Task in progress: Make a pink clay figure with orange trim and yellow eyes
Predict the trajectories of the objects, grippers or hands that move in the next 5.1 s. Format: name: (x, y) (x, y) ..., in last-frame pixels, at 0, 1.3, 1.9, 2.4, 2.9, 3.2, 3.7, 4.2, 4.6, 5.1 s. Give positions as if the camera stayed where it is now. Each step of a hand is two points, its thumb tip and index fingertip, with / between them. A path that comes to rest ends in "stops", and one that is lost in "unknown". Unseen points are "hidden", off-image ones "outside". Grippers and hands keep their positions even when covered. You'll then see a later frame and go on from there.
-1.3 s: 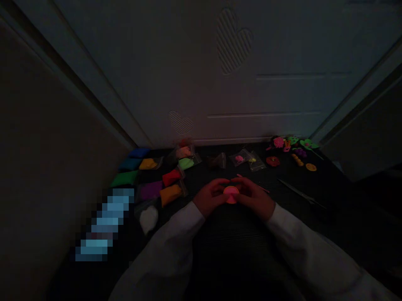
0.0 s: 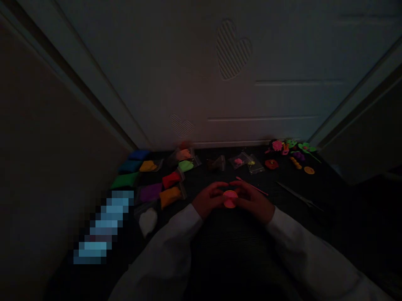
pink clay figure with orange trim: (231, 199) (229, 201) (228, 205) (225, 192) (226, 196) (227, 197) (227, 192) (227, 193) (227, 196) (227, 197)
left hand: (231, 197)/(228, 186) (229, 198)/(228, 185) (228, 204)/(225, 189) (227, 190)/(224, 178) (227, 191)/(224, 182) (228, 192)/(225, 182) (228, 195)/(224, 174) stops
right hand: (232, 200)/(230, 185) (231, 201)/(229, 186) (229, 207)/(226, 191) (227, 191)/(225, 180) (227, 192)/(225, 183) (228, 193)/(226, 184) (230, 197)/(230, 176) stops

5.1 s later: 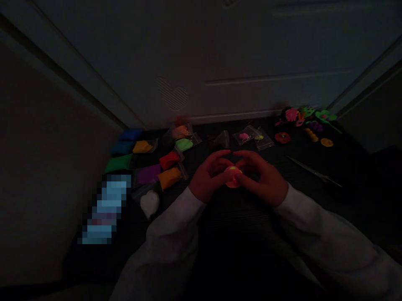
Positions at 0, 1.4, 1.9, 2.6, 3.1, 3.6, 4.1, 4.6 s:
pink clay figure with orange trim: (232, 176) (234, 173) (235, 172) (237, 169) (237, 170) stops
left hand: (235, 174)/(231, 154) (234, 173)/(229, 155) (235, 175)/(231, 157) (242, 182)/(233, 153) (242, 182)/(239, 162) (238, 178)/(237, 159) (237, 176)/(234, 157) (236, 176)/(231, 157)
right hand: (237, 178)/(234, 155) (238, 173)/(236, 155) (238, 173)/(236, 156) (241, 167)/(237, 157) (240, 169)/(237, 158) (239, 174)/(234, 160) (237, 176)/(235, 159) (236, 176)/(234, 158)

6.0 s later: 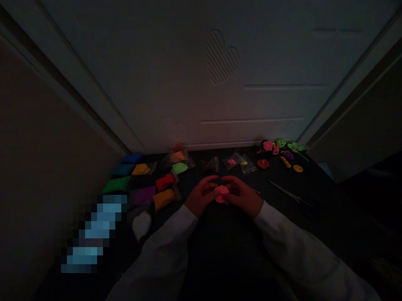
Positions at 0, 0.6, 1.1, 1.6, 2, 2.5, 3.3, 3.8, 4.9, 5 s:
left hand: (221, 191)/(218, 178) (221, 190)/(218, 178) (221, 191)/(218, 178) (222, 193)/(220, 179) (222, 193)/(222, 187) (222, 192)/(221, 188) (222, 192)/(220, 189) (221, 191)/(218, 187) (222, 190)/(222, 185) (222, 190)/(223, 184)
right hand: (222, 197)/(222, 181) (222, 197)/(222, 181) (222, 197)/(222, 180) (223, 196)/(223, 179) (223, 194)/(223, 177) (222, 193)/(224, 177) (221, 192)/(223, 190) (222, 191)/(223, 186) stops

